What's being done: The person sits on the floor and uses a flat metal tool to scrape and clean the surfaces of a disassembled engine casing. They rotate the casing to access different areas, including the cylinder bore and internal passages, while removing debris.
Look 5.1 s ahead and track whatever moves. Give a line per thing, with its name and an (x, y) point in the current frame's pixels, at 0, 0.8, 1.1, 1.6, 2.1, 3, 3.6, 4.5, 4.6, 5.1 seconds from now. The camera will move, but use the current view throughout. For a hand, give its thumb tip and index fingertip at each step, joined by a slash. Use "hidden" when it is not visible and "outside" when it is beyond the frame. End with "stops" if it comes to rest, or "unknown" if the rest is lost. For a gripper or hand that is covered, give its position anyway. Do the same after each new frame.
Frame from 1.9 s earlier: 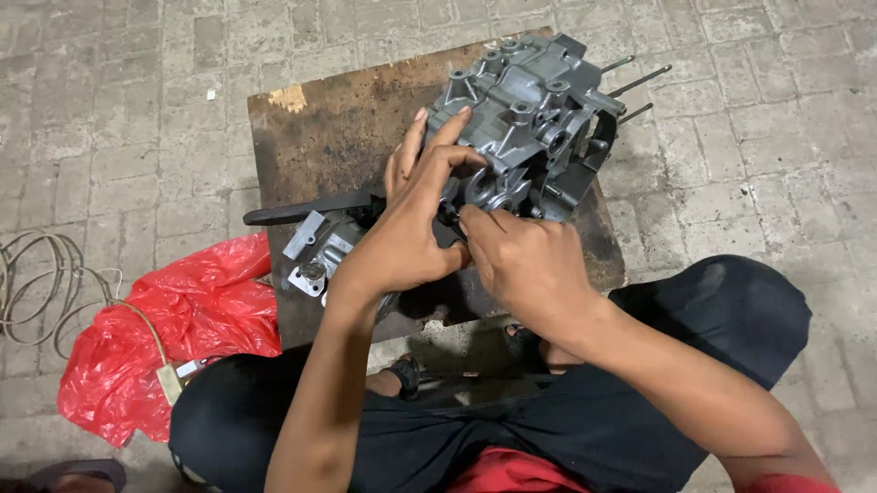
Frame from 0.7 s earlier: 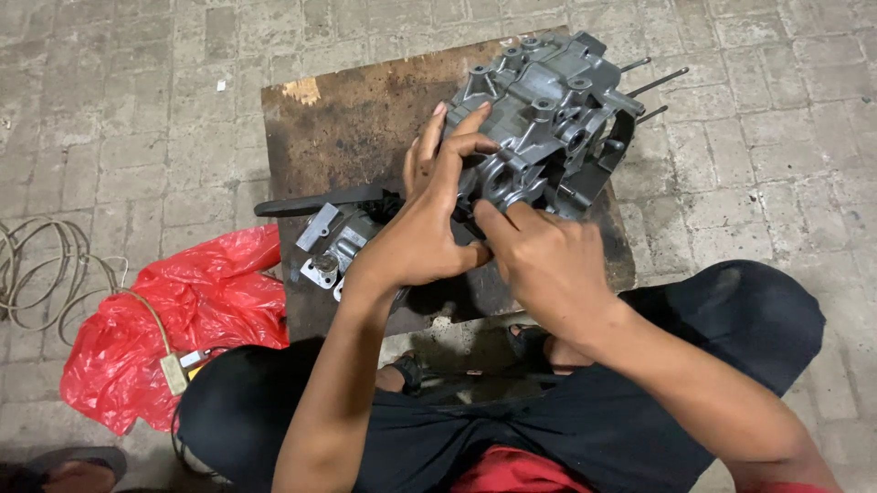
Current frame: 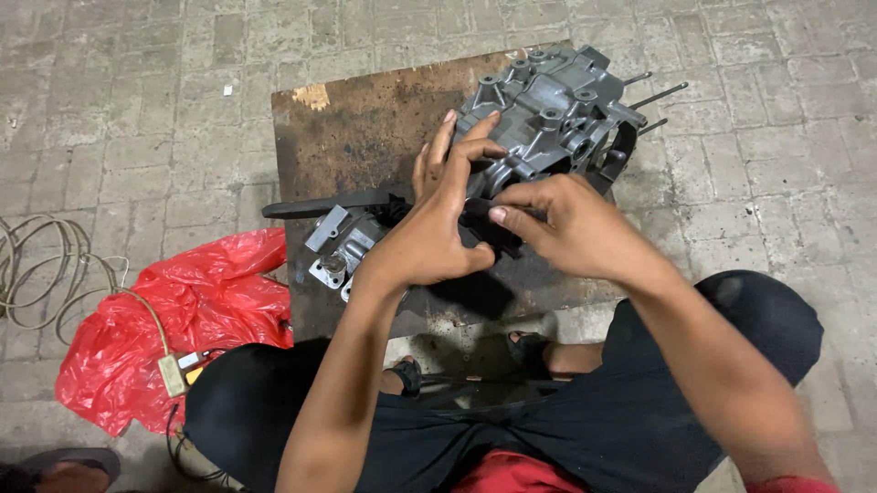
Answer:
flat metal scraper blade: (484, 210) (477, 224) (488, 223) (507, 219) (502, 224) (485, 205) (487, 205) (568, 197) (599, 182) (578, 195)
left hand: (477, 246)/(499, 155) (485, 246)/(498, 153) (488, 237)/(496, 176) (496, 226)/(486, 216) (476, 177)/(454, 212) (468, 174)/(462, 195) (472, 174)/(473, 187) (488, 201)/(470, 217) (487, 193)/(468, 216) (501, 229)/(476, 208)
right hand: (501, 220)/(495, 232) (489, 235)/(489, 248) (497, 233)/(493, 249) (508, 233)/(500, 240) (510, 234)/(498, 224) (501, 209)/(511, 223) (499, 212)/(504, 239) (577, 206)/(566, 213) (608, 193)/(594, 187) (584, 207)/(572, 194)

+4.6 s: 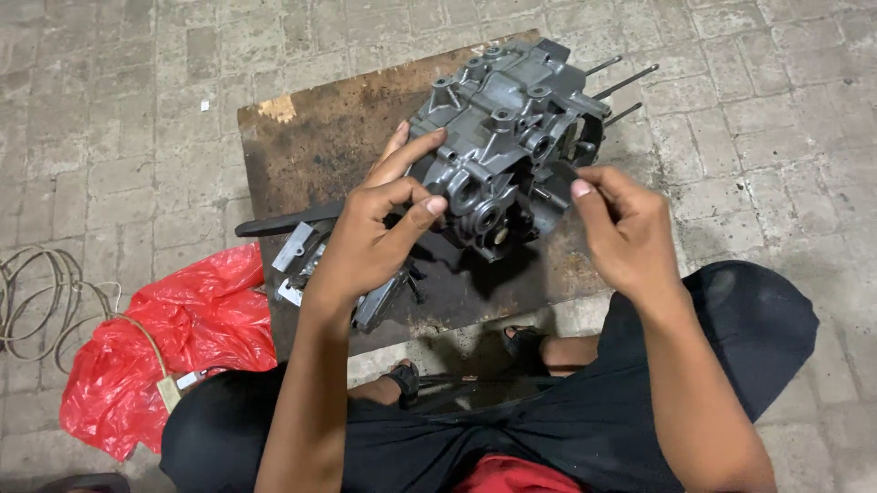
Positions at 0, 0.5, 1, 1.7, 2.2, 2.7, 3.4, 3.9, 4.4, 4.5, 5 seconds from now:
flat metal scraper blade: (569, 178) (548, 194) (526, 205) (523, 203) (512, 232) (512, 236) (530, 219) (523, 218) (527, 209) (527, 208) (514, 208)
left hand: (446, 205)/(432, 229) (469, 238)/(441, 219) (466, 226)/(444, 211) (460, 222)/(445, 210) stops
right hand: (579, 189)/(565, 184) (554, 206)/(542, 193) (532, 223)/(532, 195) (527, 216)/(522, 218) (518, 250)/(512, 228) (517, 246)/(512, 238) (543, 230)/(535, 222) (529, 230)/(523, 218) (531, 223)/(524, 213) (531, 222)/(526, 205) (513, 216)/(504, 199)

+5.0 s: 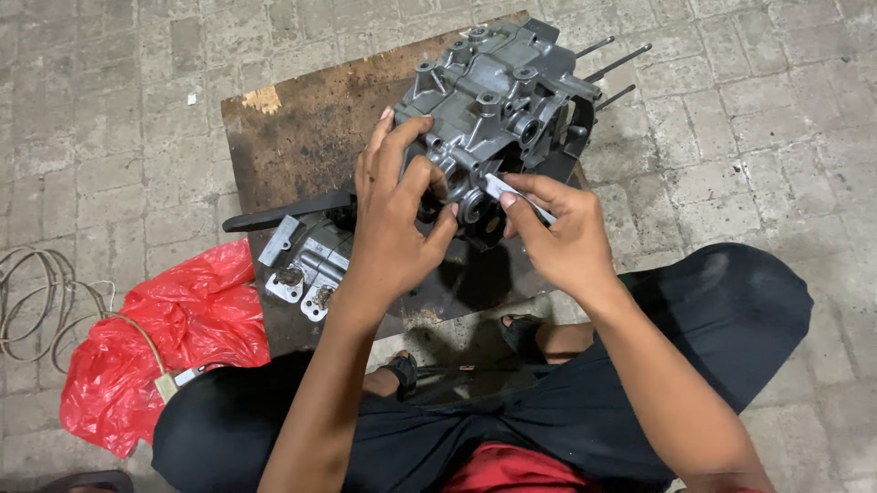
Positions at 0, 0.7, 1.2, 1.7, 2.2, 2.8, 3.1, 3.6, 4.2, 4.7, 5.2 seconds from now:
flat metal scraper blade: (510, 193) (510, 193) (502, 187) (494, 190) (497, 186) (512, 189) (502, 195) (492, 196) (487, 186) (489, 185) (501, 180)
left hand: (451, 210)/(436, 199) (450, 210)/(438, 200) (449, 209)/(437, 199) (447, 202)/(435, 193) (448, 201)/(436, 191) (447, 189)/(436, 184) (426, 185)/(422, 166) (422, 183)/(427, 170) (422, 181)/(429, 173) stops
right hand: (509, 202)/(499, 185) (508, 195)/(508, 173) (508, 200)/(504, 173) (505, 199)/(492, 192) (503, 193)/(493, 187) (512, 189)/(496, 174) (503, 204)/(487, 180) (494, 205)/(485, 171) (491, 198)/(475, 175) (495, 200)/(482, 169) (502, 186)/(491, 162)

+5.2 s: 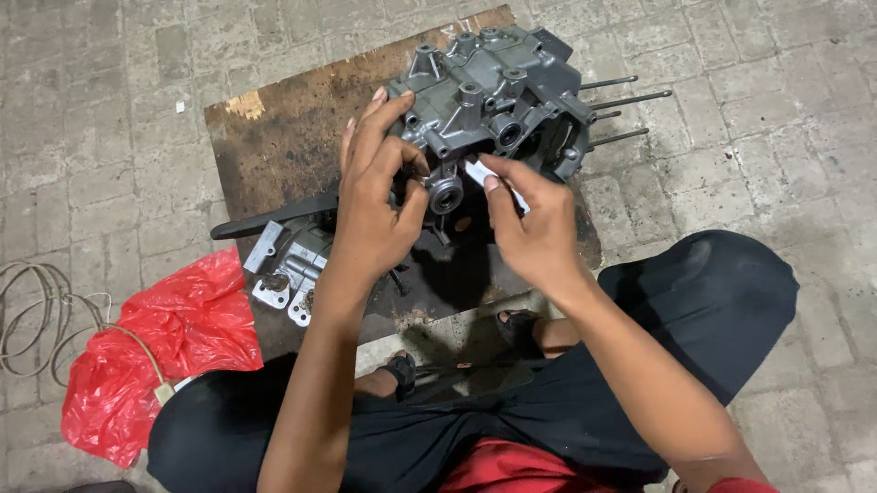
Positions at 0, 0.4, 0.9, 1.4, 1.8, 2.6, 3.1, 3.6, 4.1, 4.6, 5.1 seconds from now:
left hand: (413, 186)/(419, 180) (412, 188)/(418, 179) (412, 190)/(420, 182) (411, 188)/(420, 182) (412, 188)/(420, 179) (411, 187)/(420, 180) (414, 181)/(427, 178) (432, 177)/(434, 177) (436, 169)/(430, 183) (440, 171)/(427, 191) (444, 174)/(432, 193)
right hand: (492, 186)/(480, 162) (495, 185)/(478, 168) (490, 192)/(478, 163) (482, 196)/(465, 176) (485, 191)/(468, 175) (490, 190)/(473, 168) (489, 192)/(469, 172) (480, 195)/(463, 173) (480, 193)/(462, 173) (486, 193)/(468, 170) (489, 186)/(473, 171)

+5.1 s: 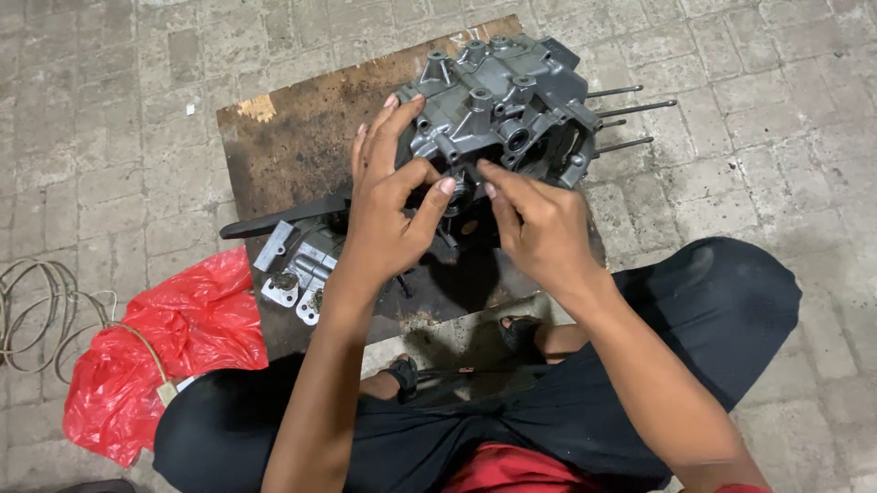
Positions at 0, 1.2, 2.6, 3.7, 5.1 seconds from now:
grey metal engine casing: (496, 133) (495, 131) (495, 131) (495, 137) (459, 143)
flat metal scraper blade: (484, 182) (490, 176) (500, 166) (504, 177) (554, 157)
left hand: (452, 175)/(440, 193) (451, 184)/(434, 199) (459, 198)/(444, 202) (459, 177)/(430, 97) (408, 147)/(376, 117)
right hand: (496, 188)/(481, 173) (497, 185)/(497, 168) (512, 185)/(510, 155) (515, 191)/(512, 177) (539, 160)/(555, 168)

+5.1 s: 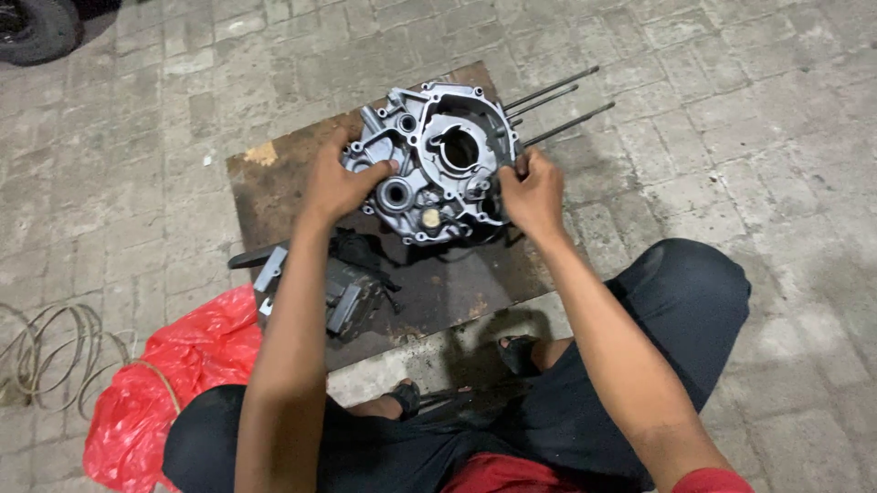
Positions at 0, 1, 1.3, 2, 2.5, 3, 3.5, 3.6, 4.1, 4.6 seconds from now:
grey metal engine casing: (436, 163) (459, 184) (481, 193) (481, 206) (479, 197) stops
flat metal scraper blade: (519, 170) (508, 117) (522, 121) (496, 183) (502, 225) hidden hidden hidden hidden hidden
left hand: (389, 166)/(361, 143) (415, 226)/(393, 236) (442, 245)/(413, 253) (452, 268)/(423, 285) (443, 267)/(426, 255) (458, 285)/(442, 247) stops
right hand: (507, 174)/(521, 180) (497, 129)/(514, 134) (514, 136)/(536, 135) (509, 185)/(506, 193) (517, 234)/(518, 230) (499, 219)/(503, 218) (496, 223)/(495, 213) stops

